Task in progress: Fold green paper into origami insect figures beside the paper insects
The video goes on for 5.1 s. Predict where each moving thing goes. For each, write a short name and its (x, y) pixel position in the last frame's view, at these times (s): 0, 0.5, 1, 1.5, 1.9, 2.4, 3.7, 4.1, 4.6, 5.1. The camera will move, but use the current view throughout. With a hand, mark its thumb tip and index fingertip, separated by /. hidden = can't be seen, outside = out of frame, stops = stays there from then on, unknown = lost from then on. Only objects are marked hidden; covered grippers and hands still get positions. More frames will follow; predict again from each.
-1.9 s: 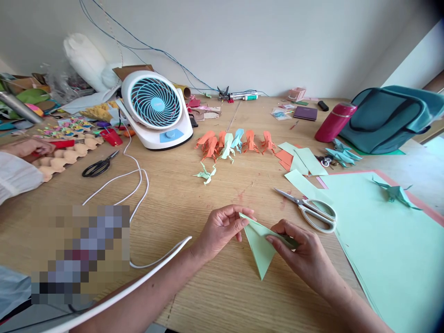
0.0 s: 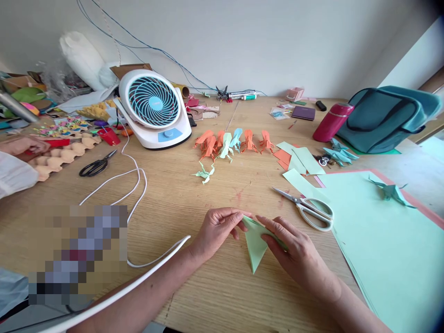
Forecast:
folded green paper triangle: (256, 241) (256, 244) (256, 247) (262, 254) (264, 257) (265, 257) (269, 265) (271, 270) (267, 229) (273, 232)
left hand: (246, 215)/(252, 219) (244, 211)/(249, 218) (246, 217)/(244, 218) (249, 228)/(252, 227) (250, 236)/(251, 233) (251, 234)/(251, 237) (254, 239)/(254, 239) (254, 243)/(251, 246) (248, 221)/(244, 229) (255, 232)/(251, 238)
right hand: (268, 237)/(256, 217) (264, 233)/(260, 239) (263, 236)/(262, 243) (266, 240)/(263, 244) (265, 242)/(267, 249) (267, 242)/(262, 245) (262, 242)/(266, 253) (261, 245)/(263, 253) (277, 223)/(273, 208) (263, 233)/(271, 242)

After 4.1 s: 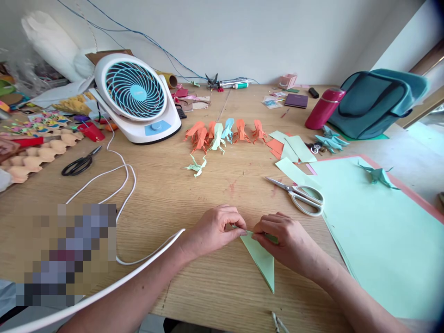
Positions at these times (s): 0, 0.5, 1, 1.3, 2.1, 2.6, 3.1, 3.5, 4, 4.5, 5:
folded green paper triangle: (264, 256) (259, 217) (264, 220) (264, 220) (257, 222) (254, 225) (250, 227) (249, 229) (250, 232) (249, 234) (249, 236)
left hand: (247, 232)/(244, 235) (240, 211)/(237, 219) (248, 221)/(244, 228) (248, 224)/(245, 228) (247, 227)/(237, 232) (248, 228)/(236, 233) (249, 231)/(241, 235) (251, 232)/(239, 236) (249, 234)/(240, 237) (250, 238)/(239, 240) (249, 238)/(238, 241)
right hand: (254, 234)/(256, 241) (268, 211)/(265, 197) (255, 222)/(263, 230) (255, 223)/(264, 231) (255, 222)/(262, 230) (255, 224)/(265, 233) (254, 225)/(263, 236) (252, 227)/(259, 237) (261, 216)/(266, 224) (252, 227)/(262, 233) (247, 237)/(260, 240)

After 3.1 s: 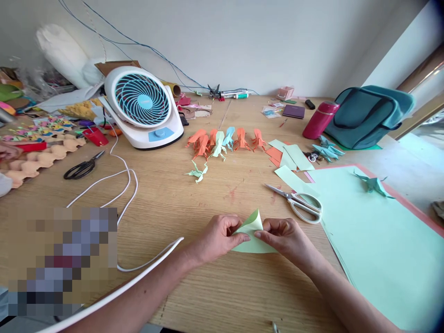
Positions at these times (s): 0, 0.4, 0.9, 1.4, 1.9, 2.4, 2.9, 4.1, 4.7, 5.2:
folded green paper triangle: (251, 234) (249, 235) (251, 239) (250, 241) (250, 243) (255, 253) (255, 253) (254, 252) (246, 238) (243, 248)
left hand: (250, 237)/(242, 242) (252, 239)/(240, 243) (249, 241)/(240, 244) (250, 245)/(240, 247) (249, 245)/(238, 248) (249, 254)/(234, 251) (249, 254)/(234, 251) (250, 253)/(236, 251) (251, 237)/(238, 239) (249, 233)/(239, 238)
right hand: (254, 232)/(264, 243) (253, 234)/(259, 244) (262, 223)/(266, 231) (253, 233)/(262, 240) (248, 244)/(261, 247) (275, 210)/(277, 217) (252, 234)/(268, 240) (251, 234)/(267, 242) (250, 239)/(265, 249) (249, 242)/(267, 251)

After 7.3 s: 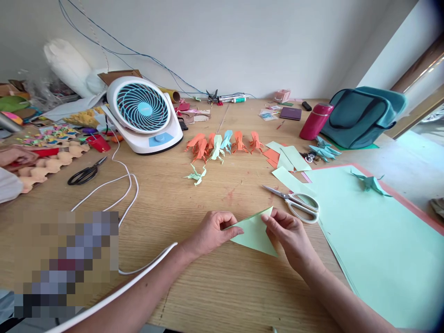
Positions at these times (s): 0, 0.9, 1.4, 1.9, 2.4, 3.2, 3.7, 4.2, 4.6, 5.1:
folded green paper triangle: (256, 232) (255, 220) (258, 215) (255, 215) (239, 220) (229, 233) (227, 234) (232, 233) (235, 235) (236, 235)
left hand: (245, 230)/(231, 235) (231, 208)/(224, 216) (222, 196)/(222, 204) (229, 205)/(226, 213) (231, 210)/(221, 217) (231, 212)/(221, 223) (235, 218)/(230, 222) (232, 215)/(225, 218) (234, 216)/(227, 217) (236, 216)/(230, 218)
right hand: (260, 219)/(264, 227) (263, 216)/(274, 231) (263, 214)/(277, 227) (261, 213)/(274, 230) (271, 212)/(275, 224) (249, 239)/(237, 229) (251, 244)/(244, 246) (254, 243)/(245, 233) (245, 252)/(244, 230) (245, 252)/(246, 233)

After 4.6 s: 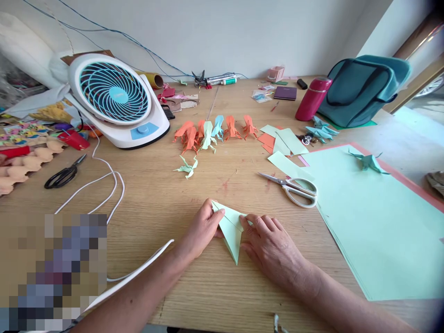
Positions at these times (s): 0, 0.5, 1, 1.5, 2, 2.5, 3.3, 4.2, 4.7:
folded green paper triangle: (232, 228) (233, 227) (235, 230) (236, 228) (237, 228) (241, 229) (249, 227) (249, 218) (251, 217)
left hand: (229, 209)/(223, 210) (232, 209)/(226, 210) (238, 210)/(237, 210) (239, 210)/(237, 209) (241, 212)/(238, 213) (243, 230)/(253, 227) (254, 251)/(255, 221) (246, 231)/(251, 211) (245, 233)/(253, 211)
right hand: (243, 242)/(241, 221) (243, 243)/(244, 223) (246, 244)/(246, 229) (248, 246)/(249, 242) (248, 249)/(252, 252) (279, 269)/(285, 275) (267, 224)/(261, 223) (254, 234)/(254, 209) (259, 222)/(266, 198)

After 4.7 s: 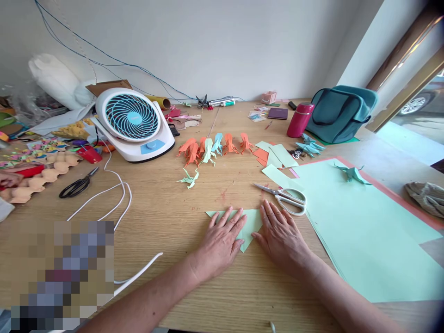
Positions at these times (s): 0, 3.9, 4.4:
folded green paper triangle: (247, 225) (225, 221) (237, 250)
left hand: (241, 239)/(249, 219) (251, 261)/(265, 243) (244, 250)/(240, 230)
right hand: (254, 230)/(261, 207) (254, 238)/(250, 234) (257, 232)/(252, 219)

